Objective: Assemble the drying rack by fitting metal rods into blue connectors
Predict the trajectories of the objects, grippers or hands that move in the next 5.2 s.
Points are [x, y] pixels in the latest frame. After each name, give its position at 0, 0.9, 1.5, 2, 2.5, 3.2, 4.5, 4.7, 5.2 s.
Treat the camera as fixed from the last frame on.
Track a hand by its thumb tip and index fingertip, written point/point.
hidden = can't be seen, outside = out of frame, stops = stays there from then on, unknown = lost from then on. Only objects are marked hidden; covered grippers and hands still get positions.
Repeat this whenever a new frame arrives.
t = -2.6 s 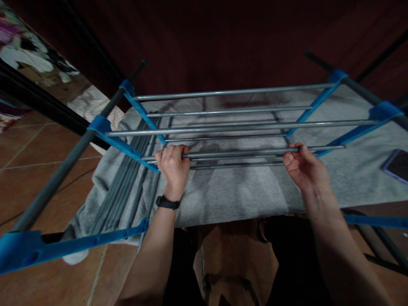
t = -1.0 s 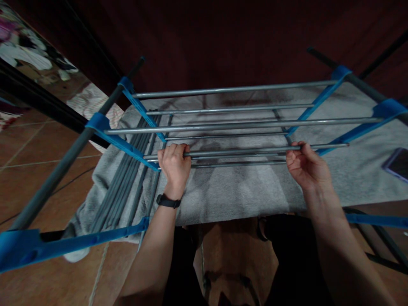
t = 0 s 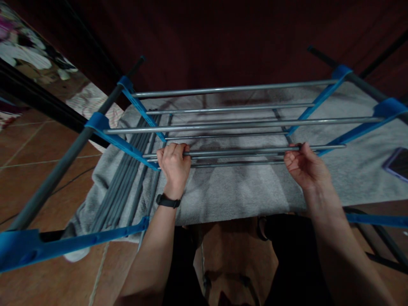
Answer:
right hand: [303, 142]/[301, 145] [303, 141]/[301, 145] [301, 147]/[307, 144] [299, 145]/[306, 149] [297, 146]/[305, 148] stops

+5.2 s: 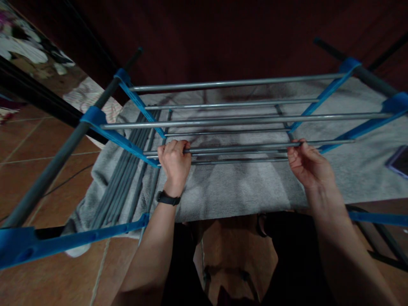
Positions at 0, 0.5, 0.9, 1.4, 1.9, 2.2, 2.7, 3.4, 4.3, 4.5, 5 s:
gray metal rod: [247, 148] [247, 147] [247, 148] [246, 147] [249, 147] [249, 148] [248, 147] [241, 146] [242, 144] [242, 144] [232, 146]
right hand: [299, 145]/[307, 145] [300, 144]/[306, 144] [299, 144]/[306, 145] [298, 147]/[308, 146] [302, 144]/[310, 145] [305, 139]/[309, 145] [302, 143]/[308, 144] [302, 143]/[310, 145] [307, 138]/[313, 136] [306, 138]/[312, 137] [300, 138]/[302, 139]

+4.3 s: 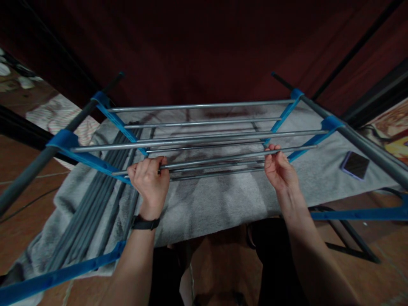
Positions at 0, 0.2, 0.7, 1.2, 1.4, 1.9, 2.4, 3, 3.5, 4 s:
gray metal rod: [222, 159] [221, 159] [212, 161] [213, 161] [213, 161] [212, 160] [213, 161] [208, 162] [211, 161] [208, 160]
left hand: [164, 161]/[165, 161] [163, 162]/[164, 162] [163, 163]/[165, 162] [166, 163]/[168, 161] [166, 161]/[168, 161] [169, 161]/[169, 160] [170, 159]/[171, 160] [164, 171]/[167, 159] [82, 162]/[119, 161] [77, 164]/[117, 164]
right hand: [274, 151]/[280, 149] [274, 151]/[279, 150] [269, 151]/[272, 152] [271, 152]/[275, 155] [271, 153]/[277, 157] [270, 152]/[274, 153] [267, 154]/[265, 153] [244, 159]/[248, 162] [248, 158]/[249, 157] [212, 175]/[210, 177]

